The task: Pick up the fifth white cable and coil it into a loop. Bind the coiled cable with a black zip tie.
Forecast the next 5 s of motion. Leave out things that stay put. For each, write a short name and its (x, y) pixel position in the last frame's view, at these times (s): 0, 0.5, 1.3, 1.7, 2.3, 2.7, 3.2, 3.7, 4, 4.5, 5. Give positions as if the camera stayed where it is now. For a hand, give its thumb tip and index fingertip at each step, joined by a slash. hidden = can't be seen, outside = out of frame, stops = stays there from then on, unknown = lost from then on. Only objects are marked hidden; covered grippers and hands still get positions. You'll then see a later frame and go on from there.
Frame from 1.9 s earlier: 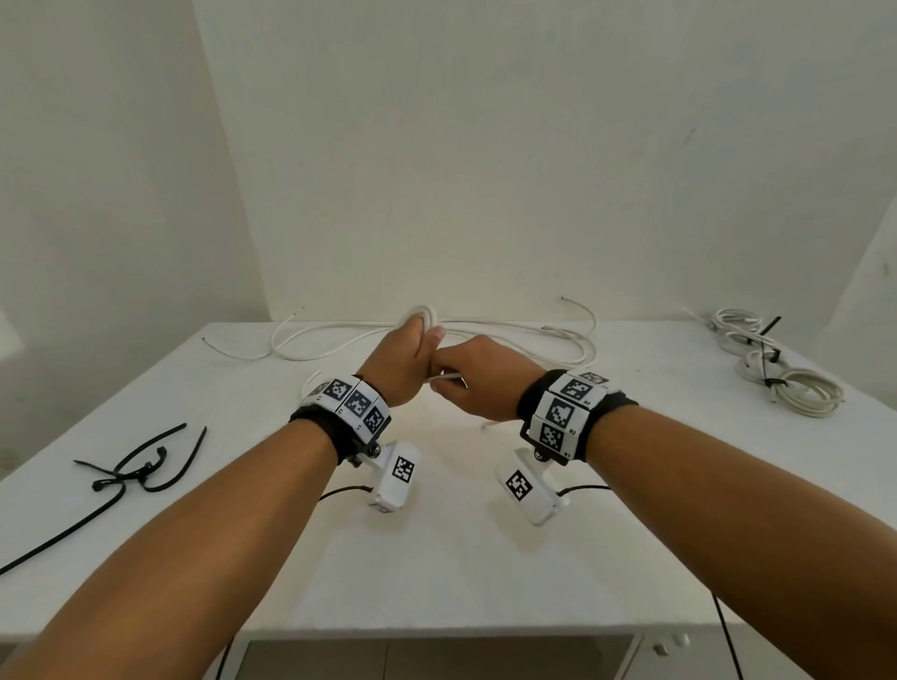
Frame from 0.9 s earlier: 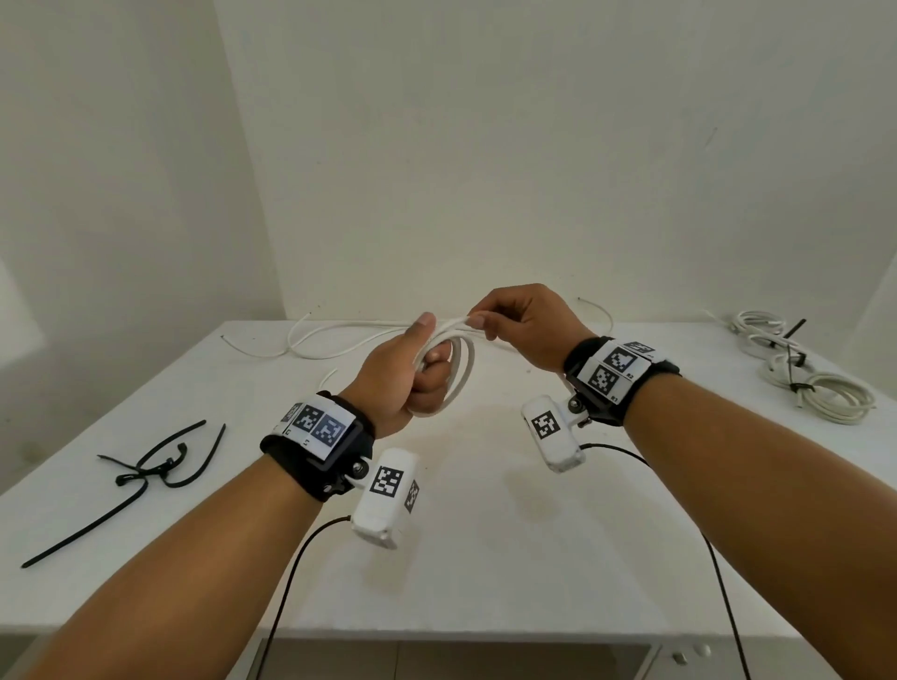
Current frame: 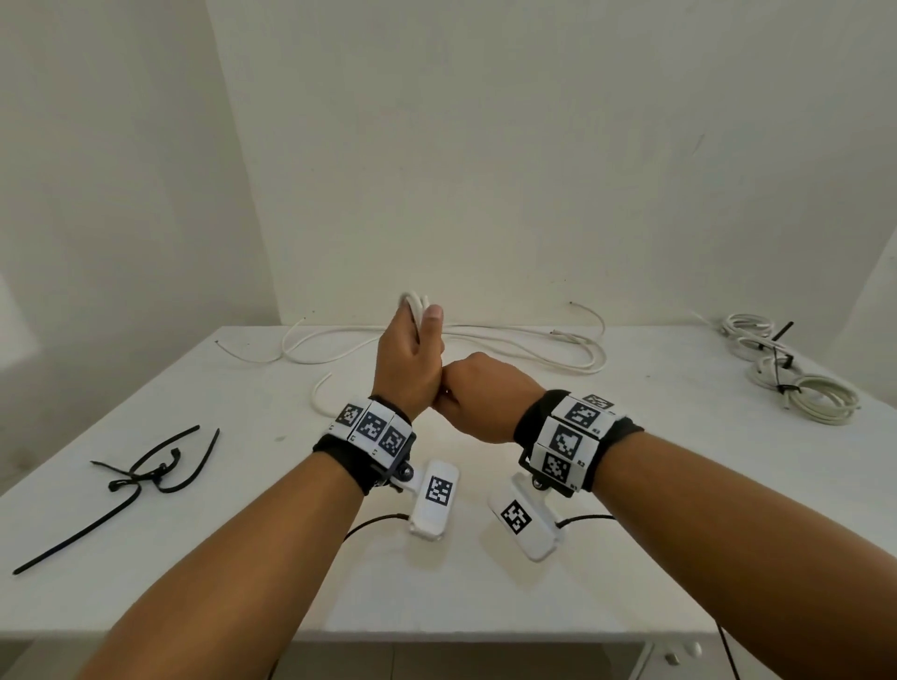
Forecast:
white cable: (413, 304) (428, 347) (450, 413) (448, 409) (466, 413) (460, 412) (428, 414) (336, 420) (260, 418) (146, 414) (168, 419)
black zip tie: (198, 471) (198, 471) (198, 471) (198, 471) (198, 471) (198, 471) (198, 471) (191, 471) (186, 470) (179, 470) (217, 455)
left hand: (432, 307)/(430, 338) (460, 340)/(446, 389) (425, 361)/(435, 363) (432, 320)/(436, 356) (424, 316)/(426, 368) (445, 338)/(439, 374) (392, 369)/(398, 374) (310, 336)/(310, 367) (235, 340)/(251, 365) (100, 389)/(114, 409) (127, 387)/(138, 408)
right hand: (430, 386)/(455, 409) (441, 396)/(465, 405) (437, 343)/(439, 340) (440, 337)/(436, 348) (431, 365)/(431, 364) (446, 354)/(452, 361) (408, 369)/(399, 355) (314, 353)/(330, 365) (241, 343)/(258, 357) (199, 448)/(187, 448) (227, 446)/(248, 437)

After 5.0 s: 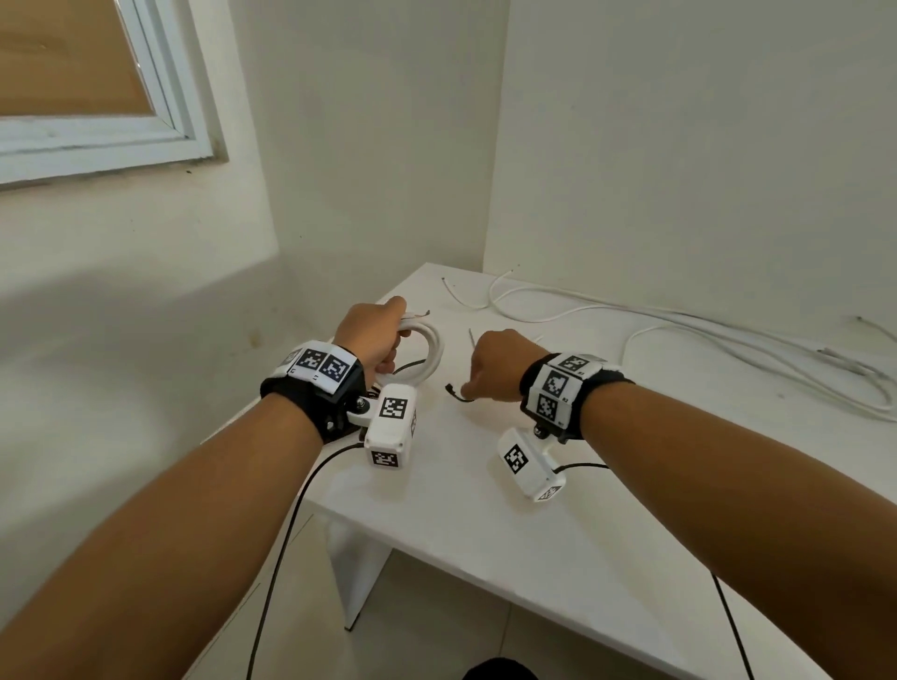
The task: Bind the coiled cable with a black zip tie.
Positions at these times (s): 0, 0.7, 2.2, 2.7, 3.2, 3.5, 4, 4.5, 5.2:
white cable: (425, 351) (621, 412) (764, 466) (765, 455) (762, 461) (759, 451) (745, 442) (740, 448) (747, 468)
black zip tie: (460, 397) (664, 367) (812, 390) (836, 406) (833, 402) (832, 394) (800, 387) (799, 390) (816, 448)
left hand: (397, 312)/(405, 334) (617, 352)/(612, 367) (736, 399)/(743, 406) (746, 393)/(759, 412) (769, 388)/(778, 411) (754, 388)/(772, 406) (736, 385)/(753, 402) (734, 386)/(743, 420) (761, 412)/(773, 439)
right hand: (463, 389)/(479, 385) (670, 359)/(648, 367) (750, 426)/(749, 418) (794, 387)/(797, 381) (797, 377)/(820, 386) (800, 366)/(817, 377) (784, 377)/(776, 398) (777, 393)/(782, 416) (775, 393)/(765, 389)

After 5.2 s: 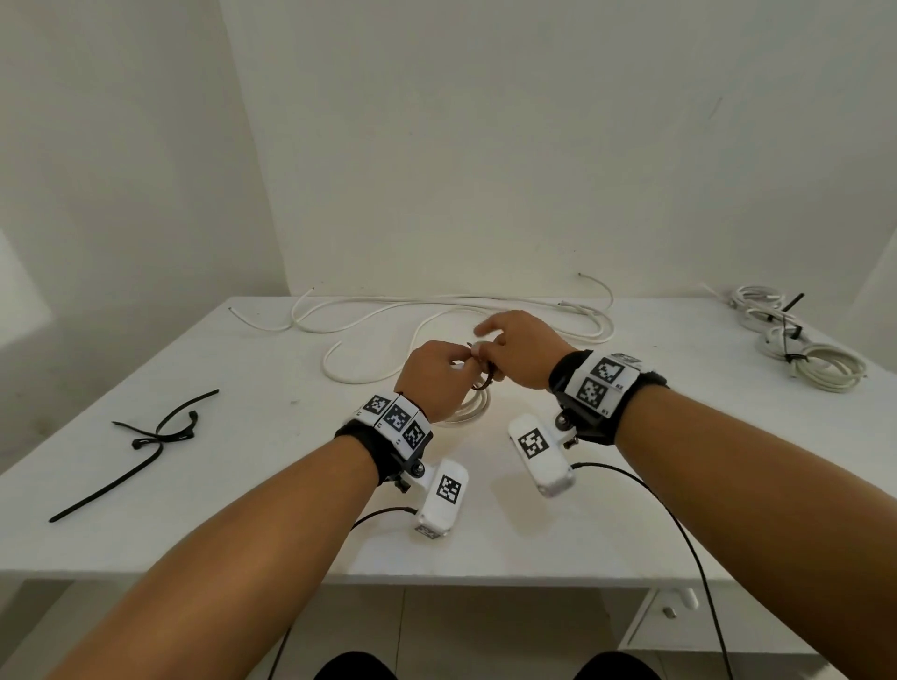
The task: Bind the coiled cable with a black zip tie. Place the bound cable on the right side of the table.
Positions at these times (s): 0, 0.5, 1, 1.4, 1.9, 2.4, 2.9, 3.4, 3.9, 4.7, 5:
white cable: (474, 404) (485, 400) (492, 399) (496, 401) (503, 397) (498, 401) (522, 372) (619, 338) (703, 290) hidden hidden
black zip tie: (485, 373) (487, 358) (488, 362) (497, 340) (510, 311) (508, 310) (509, 331) (627, 300) (703, 257) (663, 281) (666, 280)
left hand: (474, 358)/(486, 376) (478, 352)/(487, 368) (482, 328)/(485, 372) (492, 337)/(499, 353) (510, 339)/(508, 354) (503, 335)/(504, 356) (498, 320)/(500, 344) (590, 280)/(597, 320) (583, 383)/(550, 346) (587, 393)/(553, 348) (588, 392)/(555, 347)
right hand: (477, 341)/(478, 340) (486, 320)/(482, 330) (492, 320)/(485, 326) (490, 302)/(492, 321) (490, 312)/(495, 334) (492, 311)/(495, 328) (515, 327)/(509, 354) (616, 316)/(610, 327) (685, 279)/(704, 291) (669, 298)/(673, 292) (665, 306)/(674, 300)

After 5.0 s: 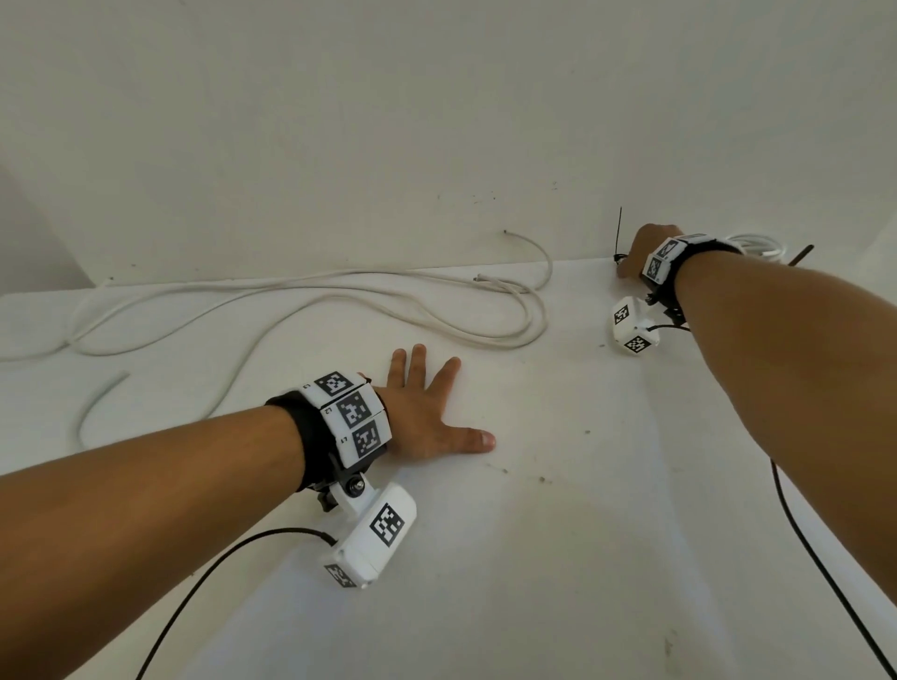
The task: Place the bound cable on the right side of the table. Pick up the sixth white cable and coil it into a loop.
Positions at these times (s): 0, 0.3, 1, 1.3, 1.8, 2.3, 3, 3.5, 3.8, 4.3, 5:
black zip tie: (618, 244) (619, 240) (591, 288) stops
white cable: (413, 321) (413, 321) (413, 321) (403, 323) (382, 332) (378, 397) (478, 316) (418, 312) (414, 295) (309, 374) (412, 420)
left hand: (490, 442)/(454, 358) (488, 439)/(452, 355) (220, 422)/(233, 393) (148, 452)/(165, 411) (197, 405)/(213, 413) (100, 398)/(30, 493) outside (39, 341)/(46, 408) (159, 423)/(117, 468) (218, 405)/(178, 493) (16, 346)/outside
right hand: (622, 274)/(635, 263) (604, 275)/(621, 275) (355, 480)/(464, 370) (359, 493)/(460, 368) (343, 452)/(422, 329) (205, 322)/(221, 331) (150, 363)/(220, 369) (104, 502)/(118, 501) (134, 494)/(134, 503) (178, 452)/(203, 445) (192, 382)/(205, 435)

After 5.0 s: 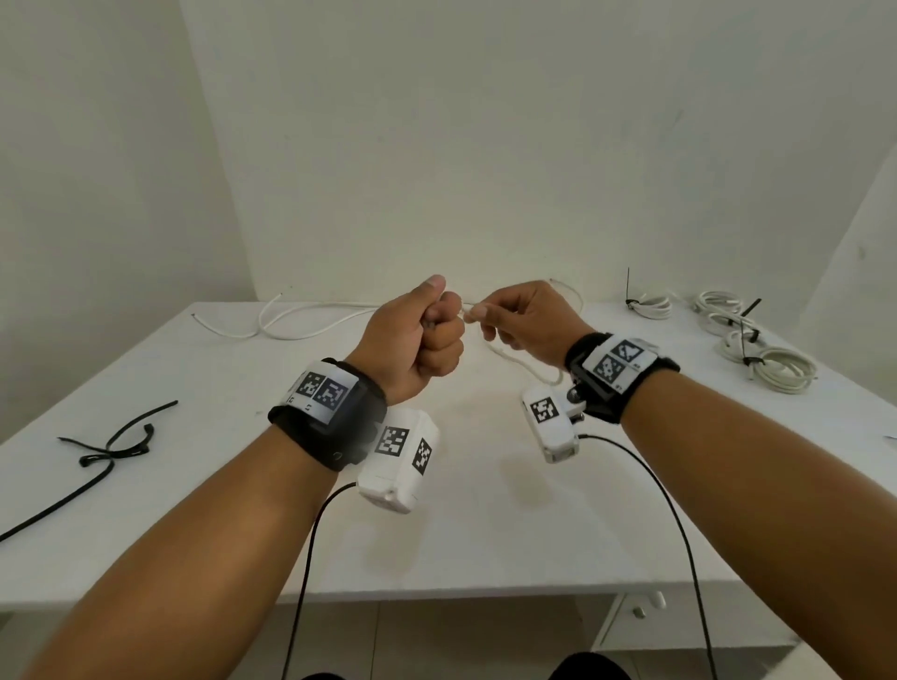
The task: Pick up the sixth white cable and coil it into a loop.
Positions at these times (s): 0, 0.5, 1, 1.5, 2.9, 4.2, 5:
white cable: (526, 365) (494, 326) (456, 357) (487, 360) (431, 301) (424, 302) (420, 305)
left hand: (437, 277)/(429, 318) (421, 274)/(418, 306) (440, 356)/(432, 374) (449, 319)/(428, 359) (449, 299)/(440, 341) (407, 265)/(427, 321) (453, 302)/(434, 341)
right hand: (469, 307)/(476, 328) (440, 373)/(447, 388) (439, 366)/(452, 365) (460, 316)/(466, 321) (446, 374)/(448, 382) (466, 339)/(450, 344) (449, 387)/(463, 399)

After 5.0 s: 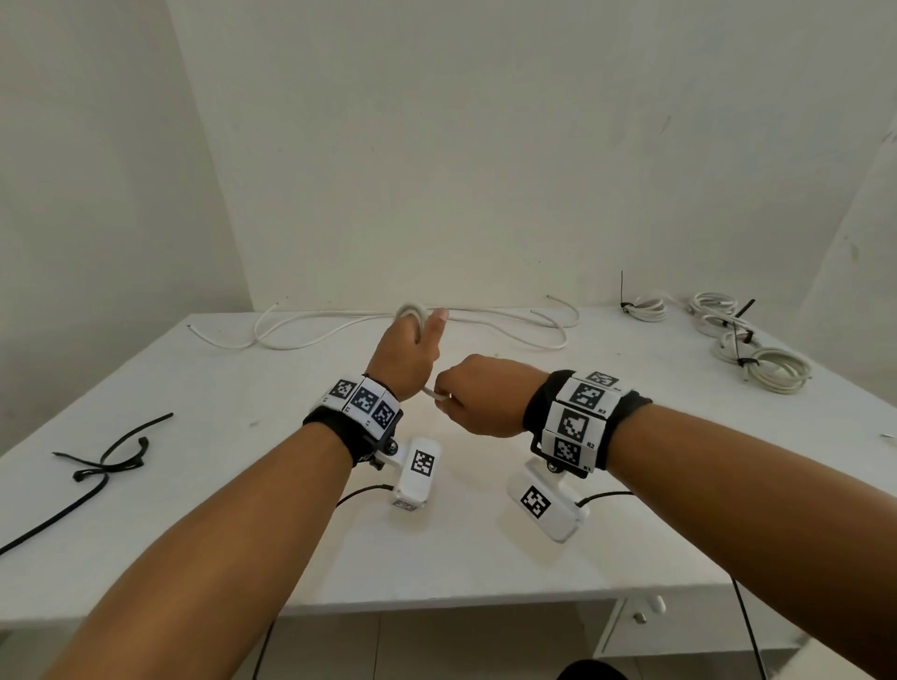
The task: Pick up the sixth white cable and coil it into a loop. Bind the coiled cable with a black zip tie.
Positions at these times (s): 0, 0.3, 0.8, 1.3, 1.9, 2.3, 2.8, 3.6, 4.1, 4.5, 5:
white cable: (412, 313) (429, 334) (455, 358) (451, 335) (462, 354) (448, 341) (426, 358) (341, 370) (96, 417) (33, 434) (144, 392)
short black zip tie: (105, 465) (105, 465) (105, 465) (105, 465) (105, 465) (105, 465) (105, 465) (105, 465) (105, 465) (106, 458) (188, 381)
left hand: (445, 310)/(426, 349) (455, 346)/(434, 367) (459, 339)/(454, 384) (479, 328)/(448, 366) (444, 287)/(438, 344) (436, 289)/(436, 331) (418, 324)/(416, 347) (313, 329)/(309, 353) (63, 386)/(47, 407) outside (113, 363)/(98, 381)
right hand: (441, 394)/(456, 406) (441, 403)/(460, 411) (447, 371)/(468, 363) (459, 320)/(463, 326) (467, 333)/(453, 310) (461, 335)/(445, 301) (422, 307)/(419, 322) (335, 327)/(341, 339) (196, 417)/(191, 422) (149, 437)/(138, 446) (230, 342)/(219, 346)

